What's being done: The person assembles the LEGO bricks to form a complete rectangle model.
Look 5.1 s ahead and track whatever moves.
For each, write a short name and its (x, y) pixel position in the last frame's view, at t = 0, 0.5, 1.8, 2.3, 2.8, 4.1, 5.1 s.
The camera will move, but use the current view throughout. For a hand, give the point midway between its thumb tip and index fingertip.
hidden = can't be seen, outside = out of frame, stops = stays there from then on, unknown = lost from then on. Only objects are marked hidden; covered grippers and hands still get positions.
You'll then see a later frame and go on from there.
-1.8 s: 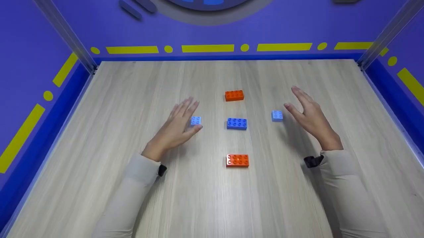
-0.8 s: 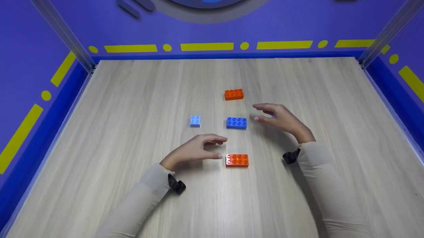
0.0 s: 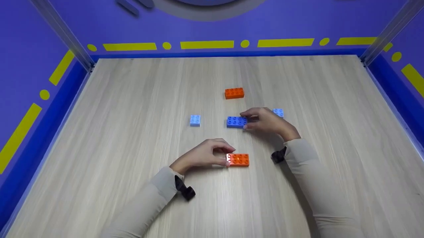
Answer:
orange 2x4 LEGO brick: (237, 160) (237, 160) (231, 151) (228, 147) (227, 145) (226, 140) (227, 138)
blue 2x4 LEGO brick: (237, 122) (237, 122) (240, 126) (243, 129) (245, 131) (248, 135) hidden
left hand: (235, 160) (235, 162) (229, 153) (226, 149) (224, 147) (223, 142) (224, 139)
right hand: (245, 124) (244, 125) (247, 130) (249, 132) (252, 135) (254, 139) unknown

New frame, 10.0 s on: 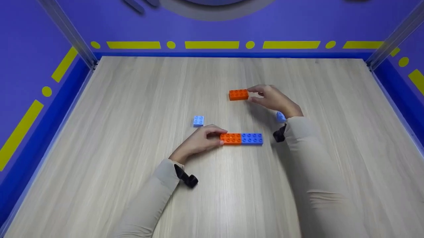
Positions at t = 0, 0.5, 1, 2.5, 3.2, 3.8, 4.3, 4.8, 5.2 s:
orange 2x4 LEGO brick: (238, 95) (238, 95) (238, 95) (238, 97) (240, 100) (240, 101) stops
right hand: (251, 99) (248, 97) (246, 96) (246, 100) (246, 104) (246, 106) stops

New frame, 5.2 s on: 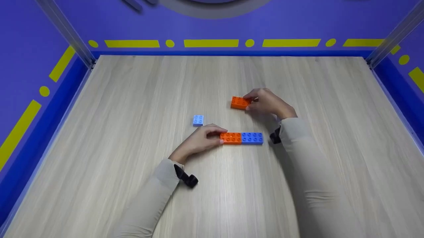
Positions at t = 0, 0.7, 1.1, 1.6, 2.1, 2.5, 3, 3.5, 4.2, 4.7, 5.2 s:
orange 2x4 LEGO brick: (240, 103) (241, 105) (242, 106) (242, 109) (242, 113) (241, 118) (242, 123) (243, 127) (244, 132) stops
right hand: (247, 107) (248, 108) (248, 110) (249, 113) (248, 118) (248, 122) (249, 127) (249, 131) (250, 136) stops

